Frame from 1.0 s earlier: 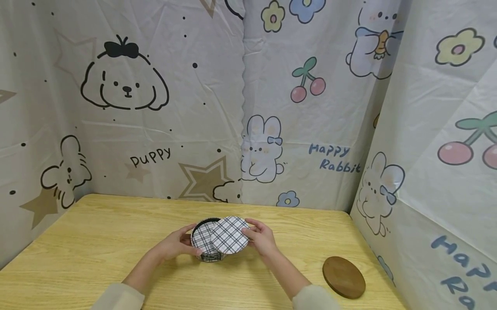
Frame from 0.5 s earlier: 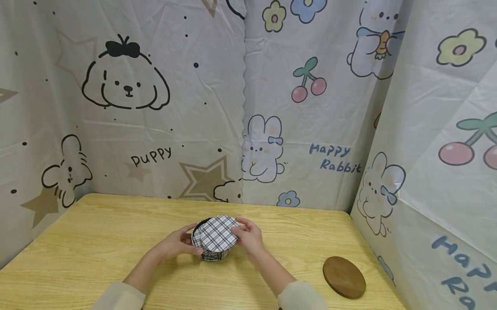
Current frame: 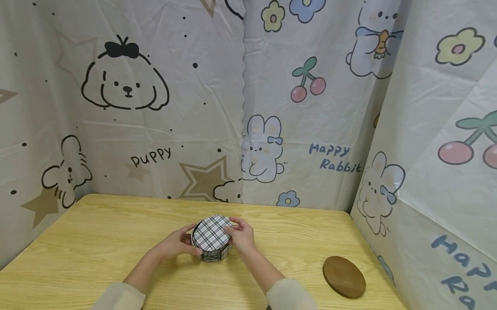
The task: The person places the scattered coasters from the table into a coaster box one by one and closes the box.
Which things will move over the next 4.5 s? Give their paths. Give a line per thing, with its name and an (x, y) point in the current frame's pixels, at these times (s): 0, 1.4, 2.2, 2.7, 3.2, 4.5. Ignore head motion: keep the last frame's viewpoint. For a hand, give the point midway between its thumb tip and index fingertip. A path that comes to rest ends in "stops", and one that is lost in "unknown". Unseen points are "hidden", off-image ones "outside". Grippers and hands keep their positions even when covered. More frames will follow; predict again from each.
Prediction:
right hand: (227, 220) (225, 228) (225, 229) (234, 226) (252, 231) (326, 248)

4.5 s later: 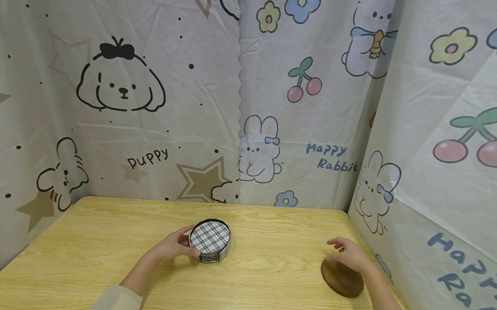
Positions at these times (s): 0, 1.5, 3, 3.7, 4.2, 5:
round brown wooden disc: (342, 276) (340, 281) (329, 271) (316, 261) (308, 255) (289, 248)
right hand: (324, 247) (332, 265) (320, 254) (310, 243) (302, 237) (286, 232)

